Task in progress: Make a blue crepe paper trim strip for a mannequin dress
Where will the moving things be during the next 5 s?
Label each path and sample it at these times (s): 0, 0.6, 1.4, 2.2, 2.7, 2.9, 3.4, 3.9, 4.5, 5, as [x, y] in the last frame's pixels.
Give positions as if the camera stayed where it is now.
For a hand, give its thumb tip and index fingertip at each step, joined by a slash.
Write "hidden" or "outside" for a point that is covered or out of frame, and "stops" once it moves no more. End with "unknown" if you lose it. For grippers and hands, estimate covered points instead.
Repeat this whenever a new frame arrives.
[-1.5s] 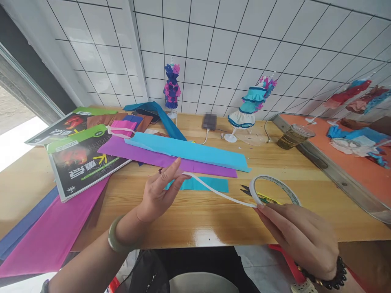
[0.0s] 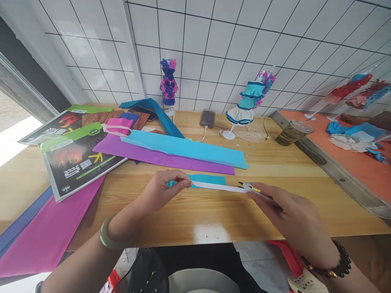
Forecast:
roll of white double-sided tape: [261, 194] [246, 194] [245, 203] [243, 203] [244, 205] stops
left hand: [188, 182]/[190, 186] [165, 180]/[162, 184] [165, 179]/[161, 183] [160, 183]/[154, 187] [159, 185]/[152, 189] [159, 184]/[154, 189] [169, 176]/[165, 179] [162, 186]/[156, 190] stops
right hand: [256, 200]/[253, 190] [238, 186]/[241, 186] [231, 185]/[229, 191] [223, 188]/[236, 192] [222, 191]/[236, 190] [221, 191]/[236, 190] [221, 192]/[234, 191] [223, 191]/[236, 190] [223, 190]/[239, 188] [224, 188]/[240, 189]

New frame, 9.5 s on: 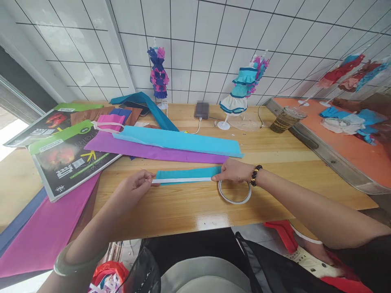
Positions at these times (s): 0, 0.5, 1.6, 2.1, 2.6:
right hand: [212, 180]/[229, 175] [213, 180]/[229, 175] [211, 180]/[230, 176] [216, 178]/[229, 181] [221, 180]/[225, 173]

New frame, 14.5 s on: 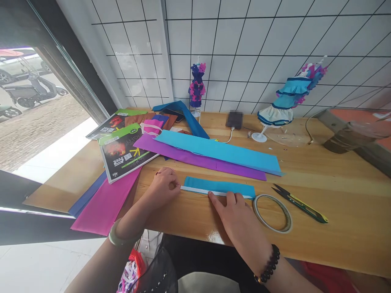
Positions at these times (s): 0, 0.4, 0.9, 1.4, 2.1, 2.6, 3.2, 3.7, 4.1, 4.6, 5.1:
roll of white double-sided tape: [272, 213] [272, 213] [272, 213] [272, 213] [272, 213] [272, 213] [272, 213] [273, 207] [275, 203] [287, 201] [288, 198]
left hand: [178, 185]/[178, 189] [178, 187]/[177, 190] [194, 199]/[202, 191] [191, 207]/[191, 187] [184, 204]/[188, 192] [184, 205]/[188, 193] [187, 207]/[195, 193] [206, 209]/[211, 198] [258, 231]/[250, 201] [257, 230]/[249, 199] [259, 222]/[250, 197]
right hand: [230, 209]/[211, 193] [229, 209]/[211, 193] [225, 207]/[209, 192] [227, 209]/[209, 192] [209, 191]/[195, 183] [225, 182]/[207, 171] [256, 217]/[240, 206] [267, 221]/[263, 212] [272, 216]/[266, 216] [300, 222]/[286, 218] [300, 218]/[294, 220]

